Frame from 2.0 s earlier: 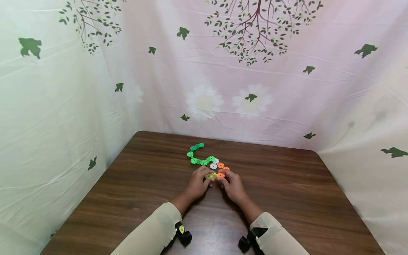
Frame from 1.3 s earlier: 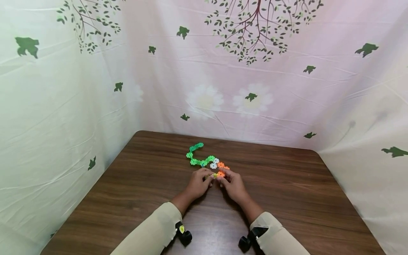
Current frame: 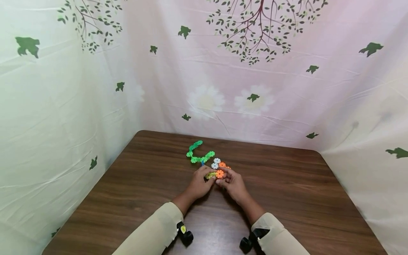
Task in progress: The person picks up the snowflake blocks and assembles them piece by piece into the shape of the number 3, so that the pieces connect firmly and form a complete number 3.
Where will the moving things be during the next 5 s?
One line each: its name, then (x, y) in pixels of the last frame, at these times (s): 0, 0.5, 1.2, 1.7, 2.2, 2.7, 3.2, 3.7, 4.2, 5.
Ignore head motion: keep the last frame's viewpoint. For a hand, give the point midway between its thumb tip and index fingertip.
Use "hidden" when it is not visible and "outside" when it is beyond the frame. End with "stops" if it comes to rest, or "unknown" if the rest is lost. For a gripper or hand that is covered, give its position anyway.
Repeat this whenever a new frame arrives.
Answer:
right hand: (221, 176) (223, 177) (229, 171) stops

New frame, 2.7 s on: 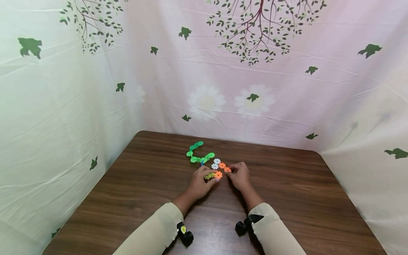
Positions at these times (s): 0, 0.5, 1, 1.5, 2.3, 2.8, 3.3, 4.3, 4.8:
multicolored snowflake block assembly: (203, 160) (203, 160) (203, 160) (203, 160) (203, 159) (205, 159) (206, 159) (211, 168) (210, 171)
orange snowflake block: (218, 175) (218, 175) (218, 174) (218, 174) (219, 175) (220, 177) (220, 178) (223, 190) (223, 189)
orange snowflake block: (228, 170) (228, 170) (228, 169) (228, 169) (227, 170) (225, 173) (225, 175) (227, 186) (227, 185)
left hand: (221, 177) (221, 177) (221, 176) (221, 176) (222, 177) (223, 178) (222, 180) (227, 191) (226, 188)
right hand: (231, 172) (231, 172) (231, 171) (232, 172) (230, 172) (229, 175) (228, 177) (231, 187) (231, 186)

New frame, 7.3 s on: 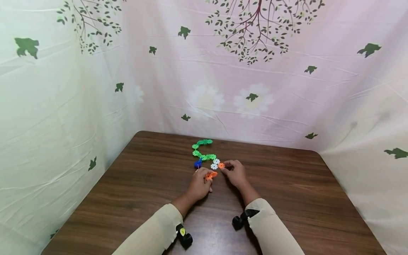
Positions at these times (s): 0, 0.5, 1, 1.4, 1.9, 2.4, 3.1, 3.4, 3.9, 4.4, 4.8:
orange snowflake block: (221, 166) (222, 165) (224, 167) (226, 167) (224, 171) (224, 172) (222, 174) (222, 175) (221, 175) (219, 175) (217, 175)
right hand: (226, 167) (225, 167) (228, 169) (228, 168) (226, 171) (224, 173) (222, 176) stops

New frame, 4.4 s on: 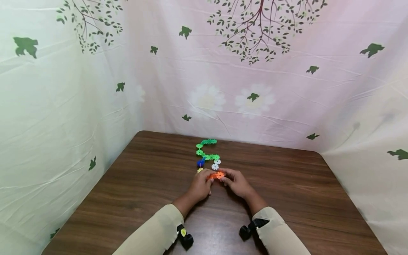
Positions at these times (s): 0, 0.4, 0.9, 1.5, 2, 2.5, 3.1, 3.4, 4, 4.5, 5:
white snowflake block: (215, 167) (215, 167) (215, 167) (215, 167) (215, 167) (215, 167) (215, 166) (215, 167) (220, 168) (222, 170) (222, 172)

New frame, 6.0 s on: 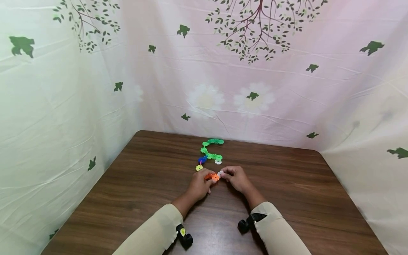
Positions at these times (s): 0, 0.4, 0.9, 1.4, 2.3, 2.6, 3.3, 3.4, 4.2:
right hand: (223, 176) (223, 175) (223, 174) (225, 167) stops

